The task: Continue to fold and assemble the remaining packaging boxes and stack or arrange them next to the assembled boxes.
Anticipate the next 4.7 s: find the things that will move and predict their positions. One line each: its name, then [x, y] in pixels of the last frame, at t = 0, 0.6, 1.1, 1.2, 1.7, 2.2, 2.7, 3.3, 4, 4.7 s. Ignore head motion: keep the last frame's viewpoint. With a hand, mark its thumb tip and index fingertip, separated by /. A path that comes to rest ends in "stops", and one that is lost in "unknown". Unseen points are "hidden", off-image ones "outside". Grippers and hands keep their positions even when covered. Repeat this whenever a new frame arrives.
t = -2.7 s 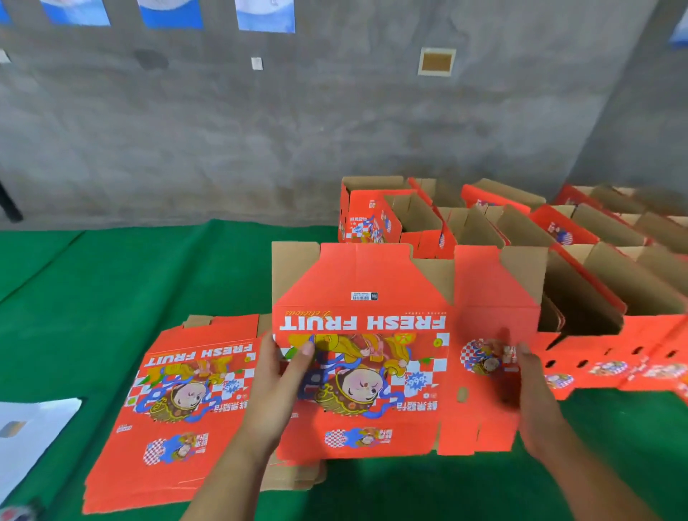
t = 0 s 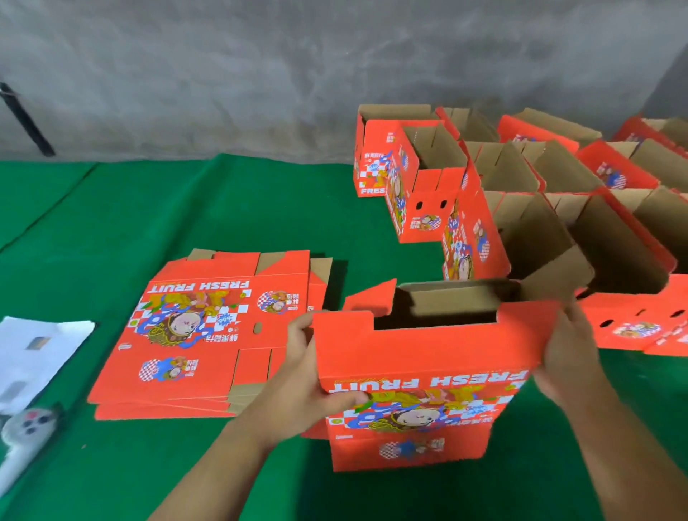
red fresh fruit cardboard box: [425, 371] [398, 372] [393, 382] [393, 376] [401, 379] [400, 381] [390, 370] [400, 367] [402, 379] [376, 322]
left hand: [368, 397]/[351, 326] [330, 356]/[328, 330] [332, 331]/[296, 283] [333, 327]/[297, 280] [347, 334]/[324, 278] [322, 337]/[315, 273] [357, 335]/[369, 306] [376, 307]/[366, 290] [329, 299]/[333, 322] [305, 338]/[295, 285]
right hand: [535, 309]/[526, 286] [497, 340]/[506, 302] [487, 323]/[476, 318] [460, 327]/[459, 319] [436, 336]/[453, 302] [396, 354]/[415, 307] [443, 349]/[450, 313] [475, 317]/[484, 316] [488, 316]/[460, 342] [439, 391]/[483, 304]

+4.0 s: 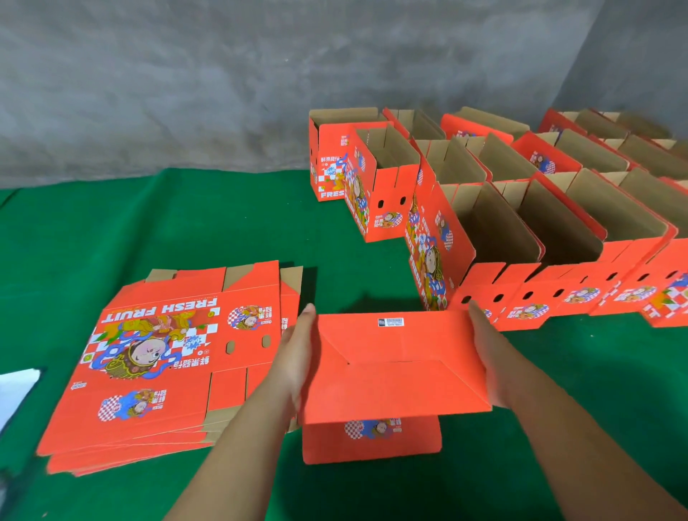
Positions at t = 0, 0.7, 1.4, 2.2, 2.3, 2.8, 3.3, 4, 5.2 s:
red fresh fruit cardboard box: [392, 371] [376, 316] [420, 264] [395, 176] [394, 177] [403, 208] stops
red fresh fruit cardboard box: [172, 354] [172, 354] [172, 354] [172, 354] [172, 354] [170, 365] [262, 367] [341, 268] [387, 320]
left hand: [312, 302]/[316, 325] [291, 346]/[273, 294] [384, 322]/[390, 310] [364, 236]/[373, 239] [363, 249]/[373, 251] [275, 325]/[263, 311] [345, 380]/[344, 350] [446, 380]/[378, 290] [280, 306]/[274, 322]
right hand: [463, 298]/[440, 326] [430, 375]/[459, 287] [403, 351]/[443, 321] [357, 279]/[390, 256] [359, 282]/[390, 256] [303, 331]/[310, 317] [343, 347]/[337, 348] [427, 283]/[413, 268] [521, 289]/[489, 303]

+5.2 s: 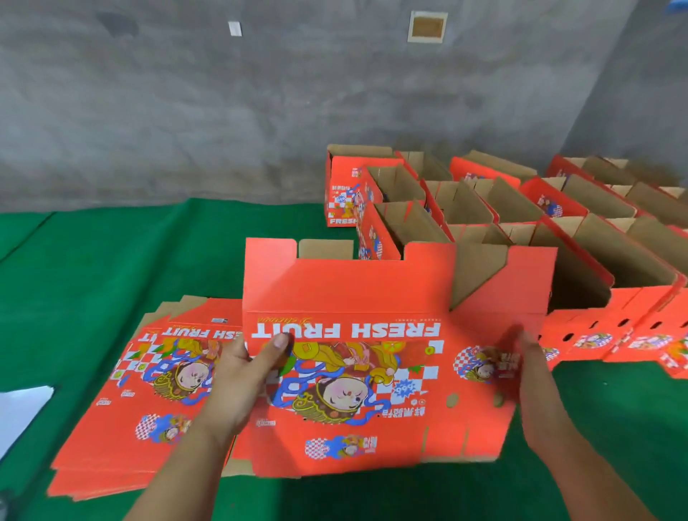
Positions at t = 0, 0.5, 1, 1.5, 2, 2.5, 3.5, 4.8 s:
red fresh fruit cardboard box: [392, 357] [405, 366] [418, 376] [400, 387] [398, 381] [397, 383] [395, 388] [393, 400]

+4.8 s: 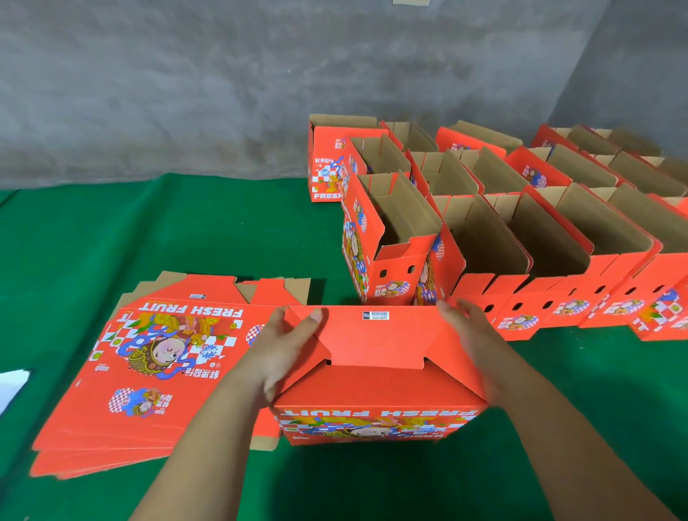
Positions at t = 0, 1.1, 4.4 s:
red fresh fruit cardboard box: [378, 371] [370, 283] [384, 188]
left hand: [323, 308]/[304, 309] [306, 359]/[289, 294] [343, 274]/[358, 268]
right hand: [432, 297]/[436, 301] [439, 305]/[420, 313] [389, 301]/[400, 285]

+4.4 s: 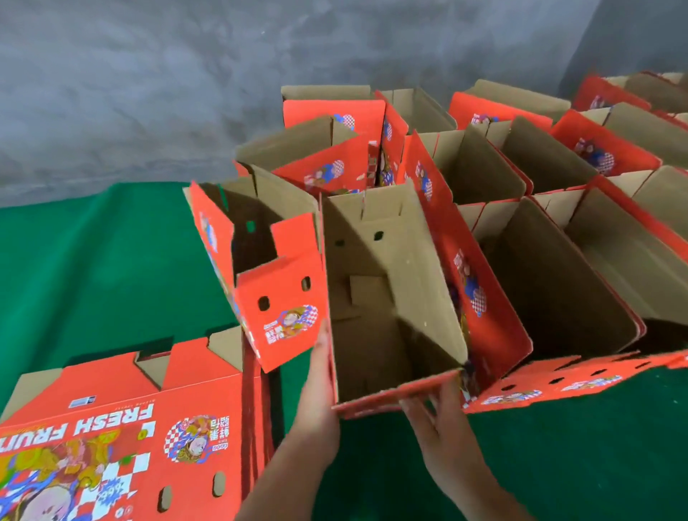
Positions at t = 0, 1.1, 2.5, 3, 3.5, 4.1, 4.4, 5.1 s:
red fresh fruit cardboard box: [392, 301] [346, 204] hidden hidden hidden hidden hidden hidden
red fresh fruit cardboard box: [124, 446] [124, 446] [131, 480] [283, 432] [326, 381] [421, 385] [409, 381] [388, 406]
left hand: [333, 350]/[355, 339] [349, 271]/[324, 256] [237, 497]/[207, 457] outside/[333, 508] outside outside/[268, 471] outside outside
right hand: [406, 392]/[420, 358] [362, 276]/[386, 258] [248, 500]/[244, 487] [378, 498]/[367, 513] [483, 452]/[453, 448] outside/[431, 489] outside/[468, 504] [594, 484]/[500, 452]

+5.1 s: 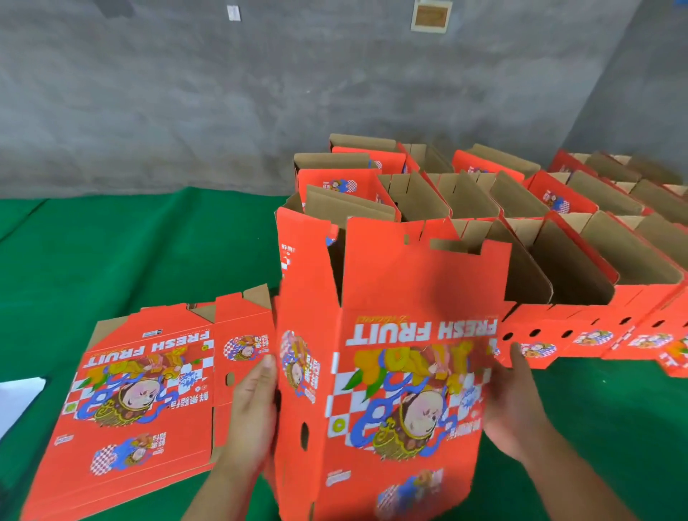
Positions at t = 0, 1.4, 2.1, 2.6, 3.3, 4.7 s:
red fresh fruit cardboard box: [387, 371] [363, 363] [407, 373] [420, 392] stops
left hand: [281, 354]/[302, 358] [340, 384]/[304, 309] [360, 423]/[318, 358] [348, 403]/[354, 392] [340, 379]/[284, 335] [341, 365]/[359, 316]
right hand: [505, 343]/[459, 341] [436, 347]/[418, 356] [485, 388]/[479, 399] [524, 352]/[501, 328] [501, 376]/[555, 328] [490, 386]/[467, 352]

